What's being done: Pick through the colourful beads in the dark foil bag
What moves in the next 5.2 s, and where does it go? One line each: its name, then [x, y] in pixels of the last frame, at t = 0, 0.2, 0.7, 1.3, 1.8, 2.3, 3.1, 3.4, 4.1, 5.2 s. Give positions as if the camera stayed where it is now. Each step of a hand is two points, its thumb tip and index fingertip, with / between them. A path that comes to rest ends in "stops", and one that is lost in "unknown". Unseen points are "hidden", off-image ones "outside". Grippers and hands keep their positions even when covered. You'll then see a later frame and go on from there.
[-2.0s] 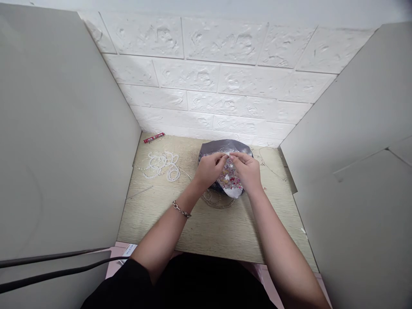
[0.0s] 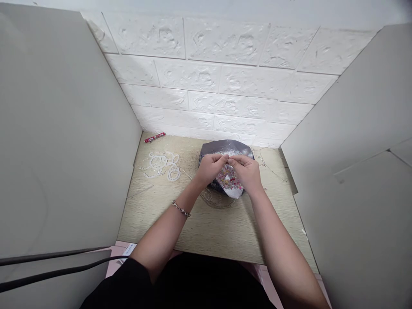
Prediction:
left hand: [229, 156]/[229, 166] [228, 156]/[228, 165] [225, 158]/[228, 163] [230, 158]/[232, 166] [232, 158]/[234, 159] [232, 161]/[235, 158] [229, 155]/[231, 164] [229, 155]/[222, 166] [226, 153]/[228, 162] [225, 156]/[226, 162]
right hand: [230, 160]/[227, 160] [230, 161]/[227, 161] [234, 158]/[232, 159] [237, 160]/[232, 154] [241, 152]/[240, 161] [239, 153]/[235, 156] [238, 153]/[233, 158] [229, 158]/[228, 159] [231, 160]/[228, 159] [234, 157]/[232, 157]

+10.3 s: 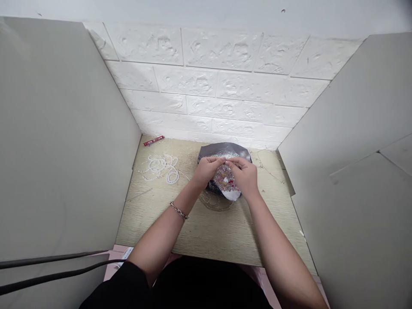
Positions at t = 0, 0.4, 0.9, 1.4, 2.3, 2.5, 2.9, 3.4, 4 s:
thin beading thread with small beads: [225, 160] [225, 161] [231, 161] [236, 161] [234, 160] [231, 160] stops
left hand: [225, 158]/[224, 167] [225, 159]/[222, 166] [231, 162]/[227, 170] [231, 167]/[232, 170] [230, 168]/[232, 168] stops
right hand: [228, 162]/[226, 162] [227, 163]/[225, 164] [237, 157]/[236, 160] [249, 158]/[240, 156] [240, 160]/[238, 155] [233, 163]/[235, 156] [233, 162]/[235, 157] stops

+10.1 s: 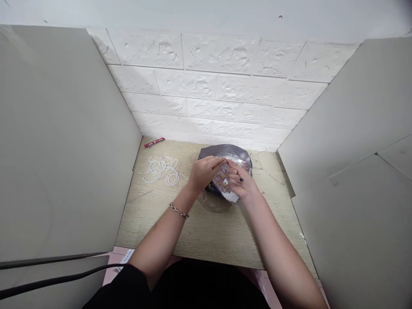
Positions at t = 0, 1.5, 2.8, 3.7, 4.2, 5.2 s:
left hand: [223, 164]/[225, 160] [224, 165]/[226, 162] [224, 165]/[225, 162] [225, 166]/[225, 161] [225, 166]/[226, 163] [229, 165]/[231, 165]
right hand: [229, 162]/[229, 163] [229, 163]/[229, 164] [228, 162]/[228, 164] [228, 162]/[227, 165] [229, 161]/[229, 164] [239, 159]/[234, 158]

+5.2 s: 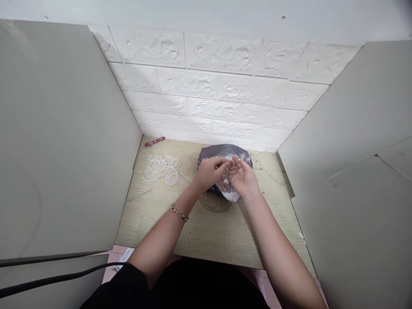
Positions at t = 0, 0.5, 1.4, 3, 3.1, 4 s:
left hand: [230, 165]/[232, 165] [234, 176]/[236, 178] [236, 177]/[235, 176] [229, 171]/[231, 171] [227, 167]/[228, 166] [224, 163]/[225, 163]
right hand: [239, 159]/[235, 158] [250, 161]/[238, 156] [253, 159]/[237, 155] [232, 162]/[229, 163] [228, 163]/[229, 166] [229, 162]/[231, 165]

